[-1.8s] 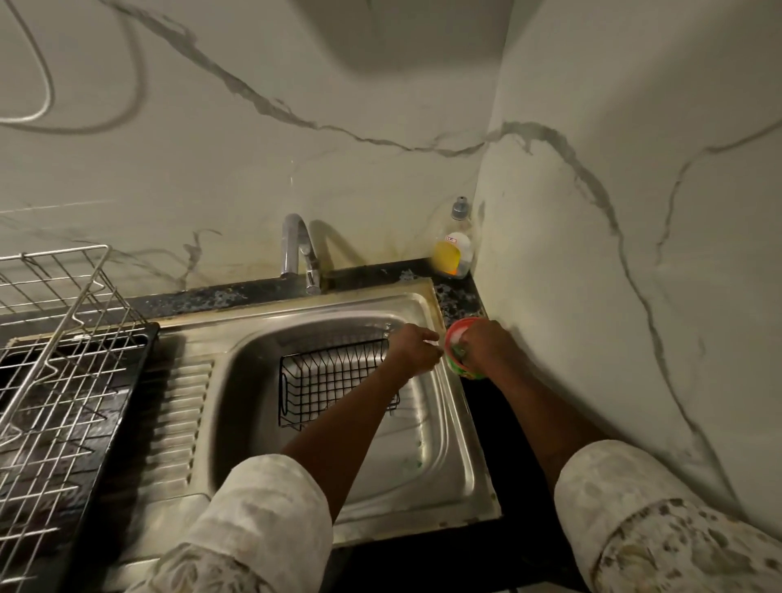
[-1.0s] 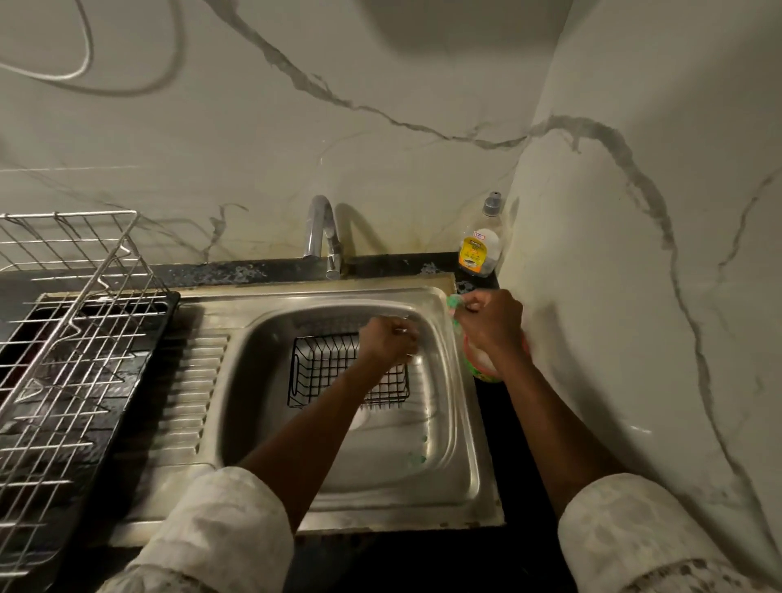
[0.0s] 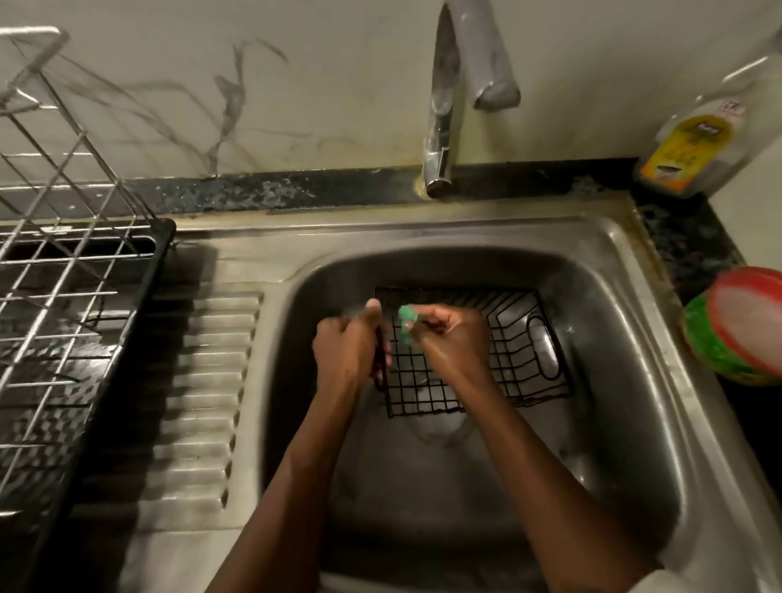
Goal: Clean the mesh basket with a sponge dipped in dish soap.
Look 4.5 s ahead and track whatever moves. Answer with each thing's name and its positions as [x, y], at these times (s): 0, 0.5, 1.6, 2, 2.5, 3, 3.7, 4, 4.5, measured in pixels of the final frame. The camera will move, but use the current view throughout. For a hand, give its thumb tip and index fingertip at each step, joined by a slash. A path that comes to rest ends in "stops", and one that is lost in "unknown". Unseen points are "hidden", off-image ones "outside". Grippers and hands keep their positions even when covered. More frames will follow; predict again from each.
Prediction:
black wire mesh basket: [470, 352] [472, 365] [438, 352] [457, 356] [437, 349] stops
small green sponge: [407, 320] hidden [461, 322] [394, 321] [411, 321] [463, 330] [455, 321] [416, 315] [436, 318]
left hand: [369, 303]/[389, 335] [369, 298]/[382, 348] [341, 293]/[358, 344] [356, 294]/[369, 347] [339, 288]/[359, 340] [333, 289]/[352, 343] [338, 286]/[352, 343] stops
right hand: [404, 322]/[406, 307] [380, 329]/[380, 337] [464, 335]/[464, 325] [406, 330]/[390, 328] [404, 333]/[396, 331] [465, 344]/[471, 332] [450, 337]/[451, 326] [420, 325]/[410, 308] [427, 329]/[428, 327]

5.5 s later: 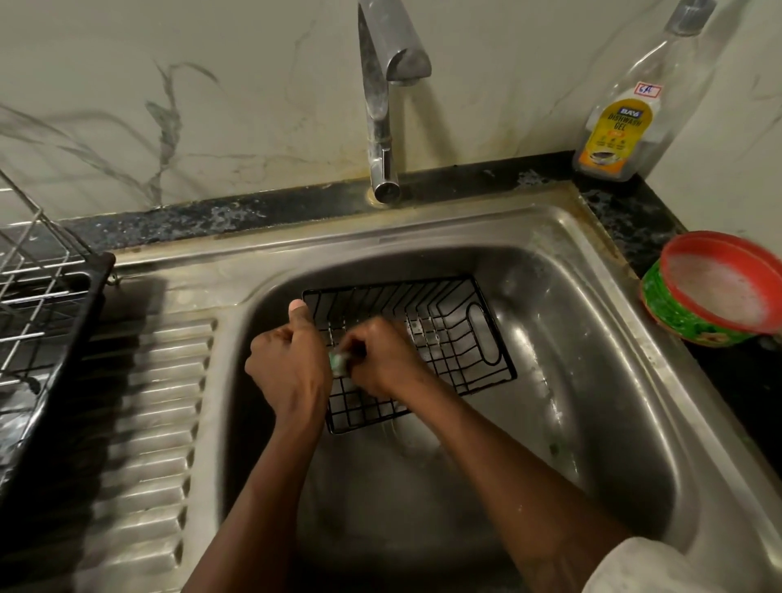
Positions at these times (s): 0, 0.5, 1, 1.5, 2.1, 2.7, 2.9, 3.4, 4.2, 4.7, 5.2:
small green sponge: [338, 362] [388, 357] [431, 353] [413, 356] [386, 343] [392, 362] [394, 368] hidden hidden [428, 385] hidden
left hand: [290, 299]/[317, 348] [288, 299]/[316, 348] [288, 299]/[314, 349] [290, 299]/[316, 347] [290, 299]/[316, 347] [291, 299]/[317, 345] [288, 297]/[310, 348] [287, 298]/[311, 346] [300, 287]/[305, 353] stops
right hand: [350, 366]/[350, 359] [350, 374]/[350, 367] [432, 359]/[431, 338] [415, 357]/[419, 346] [396, 341]/[392, 333] [332, 398]/[322, 389] [404, 367]/[407, 352] [341, 404]/[340, 390] [349, 395]/[344, 385] [433, 368]/[426, 340] [335, 400]/[333, 394]

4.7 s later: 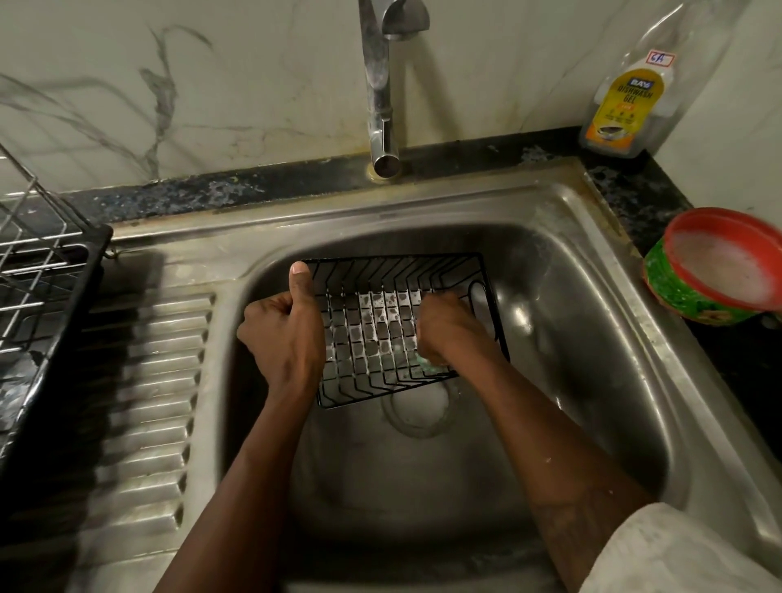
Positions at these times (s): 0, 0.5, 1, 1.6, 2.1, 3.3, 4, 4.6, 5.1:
black wire mesh basket: [398, 329] [398, 328] [398, 329] [399, 329] [408, 339] [430, 339] [458, 335] [516, 316] [528, 319]
small green sponge: [426, 363] hidden hidden [420, 366] [387, 301] [351, 324] [433, 299] [601, 245] [498, 249]
left hand: [299, 263]/[299, 328] [296, 265]/[303, 331] [296, 264]/[303, 329] [295, 264]/[306, 327] [299, 278]/[320, 322] [319, 278]/[339, 325] [366, 277]/[382, 315] [497, 215]/[501, 260] [505, 216]/[508, 266]
right hand: [432, 346]/[426, 319] [334, 375]/[332, 369] [457, 335]/[455, 315] [431, 345]/[425, 326] [396, 310]/[391, 303] [366, 327]/[358, 331] [445, 311]/[432, 298] [604, 252]/[601, 241] [690, 253]/[734, 235]

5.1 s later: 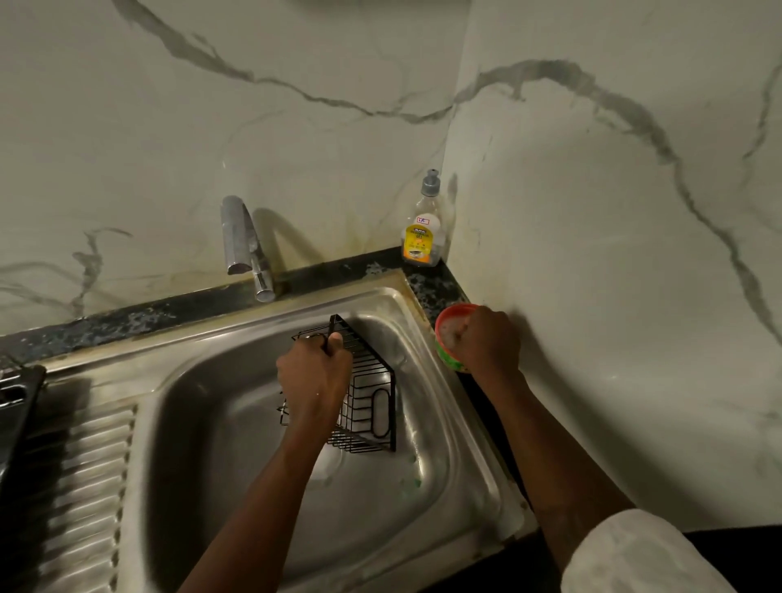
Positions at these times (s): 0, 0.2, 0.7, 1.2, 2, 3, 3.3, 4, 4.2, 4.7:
black wire mesh basket: [351, 391] [341, 393] [292, 418] [287, 425] [263, 428] [280, 425] [279, 427] [280, 431] [280, 429] [267, 429]
small green sponge: [334, 348] [314, 351] [262, 358] [283, 369] [280, 366] [221, 384] [228, 394] [239, 405] [244, 387] [266, 382]
left hand: [329, 332]/[337, 361] [310, 338]/[315, 374] [218, 377]/[234, 414] [211, 389]/[229, 420] [181, 395]/[203, 436] [191, 397]/[215, 428] [202, 391]/[212, 434] [199, 390]/[212, 432] [197, 392]/[210, 432] [181, 395]/[200, 433]
right hand: [450, 333]/[474, 318] [449, 325]/[468, 321] [262, 371]/[257, 341] [295, 376]/[280, 369] [279, 373]/[270, 360] [232, 386]/[226, 383] [241, 411]/[237, 417] [263, 404]/[251, 405] [260, 394]/[251, 394] [280, 387]/[272, 388]

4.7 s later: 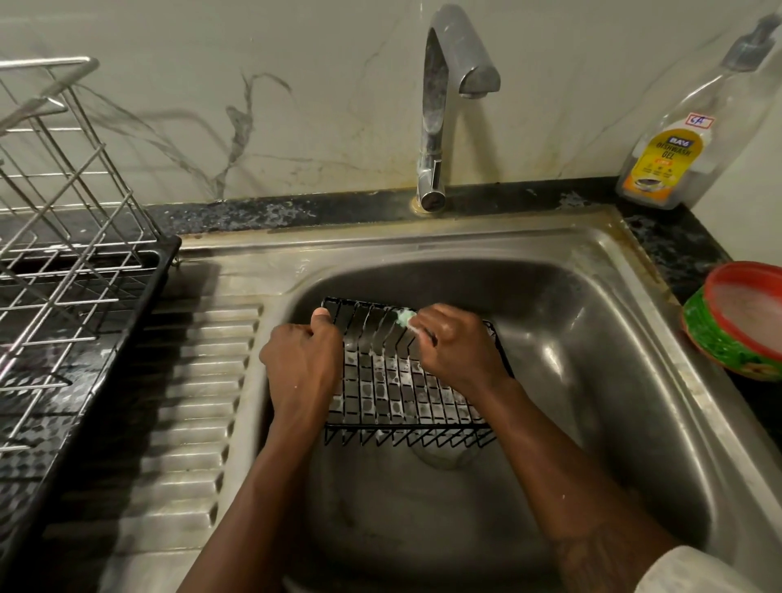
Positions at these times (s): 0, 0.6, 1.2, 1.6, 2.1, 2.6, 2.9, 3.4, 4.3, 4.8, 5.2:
black wire mesh basket: [412, 375] [408, 370] [405, 366] [405, 362] [396, 352] [397, 357] [396, 355] [397, 355] [405, 354] stops
small green sponge: [406, 318] [431, 322] [437, 339] [453, 325] [469, 335] [476, 382] [482, 350] [473, 411] [446, 367] [466, 338] [482, 375]
left hand: [317, 303]/[332, 357] [309, 302]/[329, 354] [310, 300]/[328, 356] [310, 298]/[327, 354] [323, 283]/[334, 345] [337, 278]/[334, 348] [337, 279]/[333, 347] [338, 281]/[333, 348] [342, 282]/[339, 347] [350, 284]/[342, 348] [343, 284]/[337, 344]
right hand: [421, 328]/[412, 327] [449, 329]/[438, 328] [456, 346]/[444, 339] [474, 335]/[462, 334] [490, 352]/[475, 349] [495, 386]/[477, 392] [502, 378]/[486, 379] [495, 429]/[496, 433] [469, 379]/[456, 382] [485, 347]/[473, 349] [502, 389]/[491, 383]

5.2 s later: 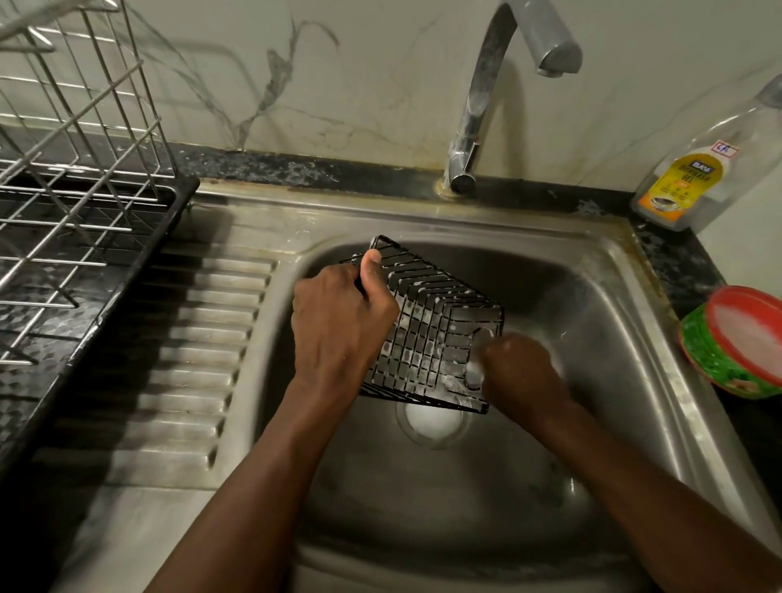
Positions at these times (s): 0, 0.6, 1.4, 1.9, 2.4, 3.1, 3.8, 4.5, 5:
black wire mesh basket: [420, 330] [418, 329] [479, 332] [479, 335] [477, 335] [479, 331] [476, 334] [481, 335] [486, 337]
small green sponge: [478, 363] [462, 382] [454, 368] [464, 362] [465, 362] [471, 370] [478, 381] [405, 384] [403, 354]
left hand: [369, 249]/[356, 308] [361, 252]/[352, 320] [404, 276]/[393, 332] [404, 277]/[390, 333] [402, 276]/[385, 334] [404, 274]/[392, 331] [399, 273]/[385, 333] [410, 271]/[388, 331] [412, 278]/[397, 334]
right hand: [495, 379]/[486, 372] [479, 387]/[469, 383] [471, 386]/[451, 372] [482, 371]/[468, 364] [476, 370]/[470, 364] [484, 393]/[484, 380] [487, 396]/[485, 376] [406, 396]/[405, 392] [394, 355]/[404, 361]

